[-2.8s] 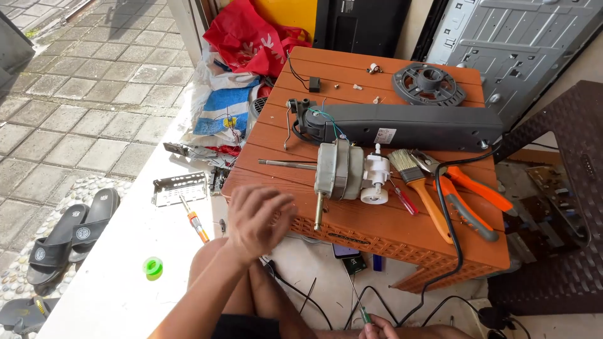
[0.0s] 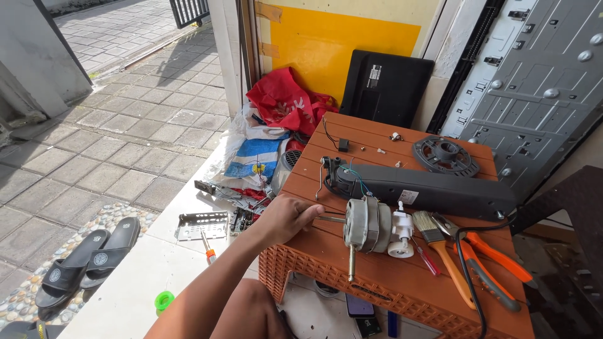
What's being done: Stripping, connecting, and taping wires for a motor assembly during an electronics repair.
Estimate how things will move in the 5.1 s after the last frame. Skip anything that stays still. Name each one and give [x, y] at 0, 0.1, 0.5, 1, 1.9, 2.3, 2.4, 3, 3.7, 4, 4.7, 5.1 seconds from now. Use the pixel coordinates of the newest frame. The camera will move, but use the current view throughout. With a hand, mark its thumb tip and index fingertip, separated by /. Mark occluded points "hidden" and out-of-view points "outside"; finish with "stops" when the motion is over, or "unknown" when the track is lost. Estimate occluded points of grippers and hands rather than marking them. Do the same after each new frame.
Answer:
grey fan motor with white gearbox: [371, 226] [370, 225] [369, 214] [375, 217] [365, 217] [361, 219] [361, 219] [362, 218] [369, 219] [371, 219] [397, 222] [399, 229]
green-handled screwdriver: hidden hidden hidden outside [421, 256] [405, 250] hidden hidden hidden hidden hidden [432, 253]
thin green and blue motor wires: [354, 176] [354, 176] [354, 176] [354, 176] [354, 176] [354, 176] [354, 176] [354, 176] [354, 176] [368, 180] [420, 192] [422, 208]
left hand: [320, 209]/[307, 227] [320, 207]/[305, 227] [321, 214]/[310, 215] [324, 221]/[324, 207] [316, 211]/[313, 201] [314, 212]/[310, 212] [315, 213]/[307, 217] [313, 212]/[305, 217] [334, 174]/[326, 182] [372, 179]/[349, 174] [407, 206]/[404, 202] [408, 216]/[410, 210]
right hand: [366, 305]/[381, 251] [380, 250]/[393, 198] [428, 197]/[431, 166] outside [427, 274]/[433, 259] [405, 259]/[416, 244] [393, 257]/[409, 237] [381, 251]/[403, 232] [381, 258]/[401, 254] [380, 258]/[402, 254] [412, 254]/[420, 245] [418, 218]/[414, 217]

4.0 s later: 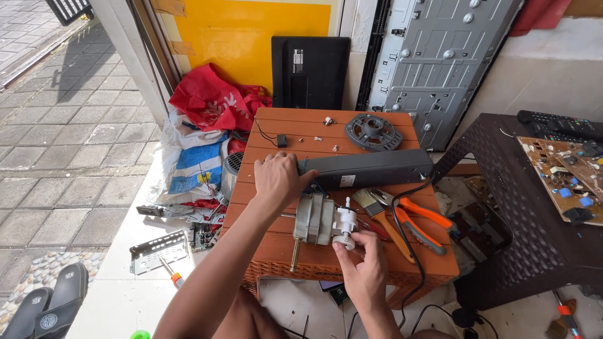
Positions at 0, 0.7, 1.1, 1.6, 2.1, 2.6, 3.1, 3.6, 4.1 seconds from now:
grey fan motor with white gearbox: [318, 219] [339, 223] [341, 231] stops
thin green and blue motor wires: [311, 175] [358, 185] [361, 199] [355, 194] [358, 197] [362, 202] [366, 208] [369, 211] [372, 213]
left hand: [314, 173]/[292, 172] [347, 199]/[344, 196] [349, 208]/[350, 203] [343, 204]/[343, 199] [346, 203]/[347, 200] [348, 207]/[349, 204] [348, 212]/[350, 209] stops
right hand: [335, 247]/[353, 238] [359, 240]/[365, 229] [359, 205]/[356, 204] [373, 200]/[368, 200] [379, 200]/[370, 220] [375, 198]/[371, 194] [383, 199]/[375, 210] [369, 205]/[367, 201] [390, 196]/[381, 213]

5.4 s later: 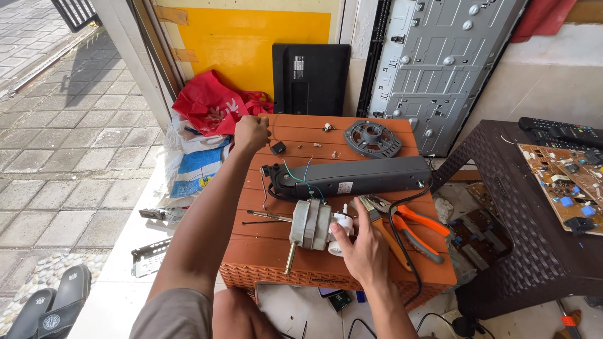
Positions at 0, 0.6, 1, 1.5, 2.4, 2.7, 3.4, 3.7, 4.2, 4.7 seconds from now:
grey fan motor with white gearbox: [315, 225] [294, 237] [283, 220] [291, 228] [293, 231] [295, 228] [296, 230] [300, 228] stops
small black capacitor with leads: [278, 148] [217, 214] [141, 297] [198, 312] [245, 323] [261, 327] [272, 329] [273, 331] [253, 332] outside
thin green and blue motor wires: [301, 179] [301, 179] [301, 179] [301, 179] [273, 251] [284, 265] [281, 270] [277, 271] [263, 280] [258, 270]
left hand: [264, 118]/[266, 129] [136, 136]/[161, 128] [100, 243]/[136, 246] [205, 264]/[219, 274] [268, 259]/[263, 260] [286, 277]/[278, 294] [286, 282]/[286, 293] [279, 282]/[284, 293] [236, 276]/[252, 278] outside/[245, 310]
right hand: [334, 225]/[353, 204] [316, 234]/[322, 216] [303, 234]/[311, 212] [312, 252]/[301, 247] [304, 263]/[301, 248] [307, 260]/[303, 246] [308, 274]/[315, 255] [310, 299]/[311, 287] [287, 312]/[278, 304] [275, 338]/[271, 328]

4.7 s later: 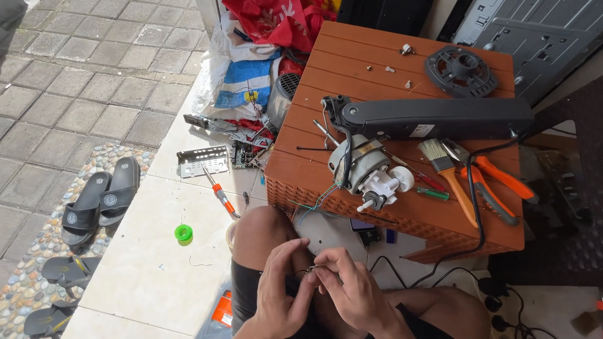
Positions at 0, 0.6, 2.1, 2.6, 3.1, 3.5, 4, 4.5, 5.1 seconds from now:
small black capacitor with leads: [292, 284] [279, 245] hidden [320, 245] [320, 243] [320, 240] hidden hidden hidden
thin green and blue motor wires: [312, 206] [310, 210] [347, 209] [346, 212] [345, 212] [342, 214] [342, 215] [348, 211] [344, 207]
left hand: [308, 276]/[297, 243] [298, 240]/[291, 225] [315, 223]/[326, 225] [349, 234]/[355, 223] [350, 233]/[353, 226] [350, 233]/[351, 231] [357, 237]/[358, 232] [362, 247]/[362, 240] [361, 236]/[355, 236]
right hand: [322, 273]/[319, 264] [316, 222]/[315, 205] [357, 239]/[360, 231] [349, 238]/[350, 237] [358, 237]/[362, 228] [362, 228]/[356, 219] [373, 232]/[367, 233] [371, 239]/[372, 247] [365, 230]/[372, 230]

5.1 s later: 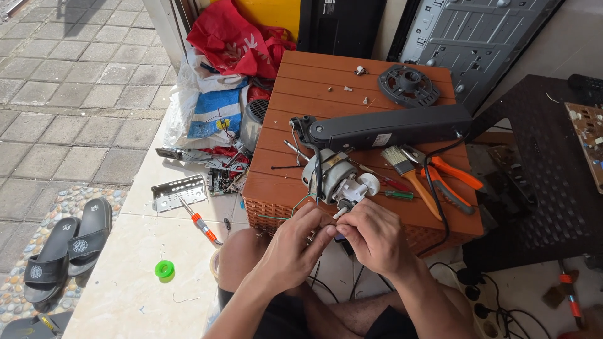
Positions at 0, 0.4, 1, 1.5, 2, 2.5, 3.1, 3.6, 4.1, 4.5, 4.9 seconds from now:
small white wire cap: [348, 89] [348, 89] [348, 89] [348, 89] [348, 89] [359, 112] [372, 140] [375, 182] [367, 185] [363, 186] [360, 186]
thin green and blue motor wires: [314, 202] [310, 204] [313, 203] [313, 201] [309, 197] [303, 196] [284, 198] [265, 200] [263, 202] stops
left hand: [334, 231]/[328, 232] [334, 229]/[334, 223] [337, 231]/[336, 225] [340, 225]/[339, 220] [332, 224]/[331, 218] [310, 213]/[310, 210] [327, 180]/[328, 176] [349, 182]/[346, 177] [348, 184]/[343, 179] [348, 184]/[344, 182] [347, 185]/[345, 183]
right hand: [336, 225]/[342, 224] [352, 211]/[352, 222] [345, 224]/[346, 223] [353, 222]/[353, 209] [352, 201]/[356, 211] [346, 87]/[347, 85] [374, 138]/[371, 132] [378, 183]/[373, 179] [374, 187]/[369, 181] [369, 192]/[367, 184] [364, 190]/[363, 183]

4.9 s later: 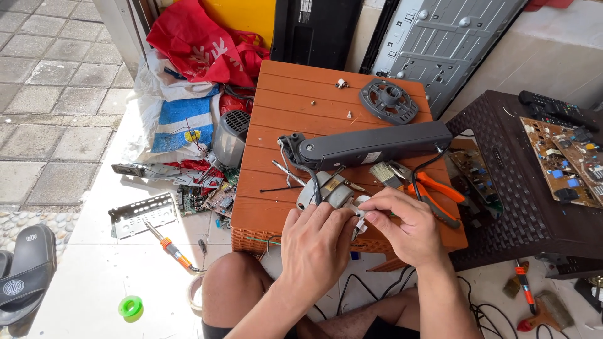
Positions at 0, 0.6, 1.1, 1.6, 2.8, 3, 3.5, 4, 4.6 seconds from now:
left hand: [353, 216]/[351, 214] [354, 221]/[353, 218] [354, 222]/[352, 219] [356, 222]/[353, 212] [350, 221]/[350, 215] [350, 222]/[349, 216] [353, 226]/[353, 219] [352, 223]/[354, 212] [333, 224]/[332, 193]
right hand: [364, 217]/[363, 209] [365, 212]/[367, 221] [363, 216]/[367, 225] [370, 211]/[362, 213] [370, 208]/[362, 218] [366, 215]/[362, 209] [374, 208]/[363, 224] [382, 205]/[371, 206] [357, 230]/[354, 218]

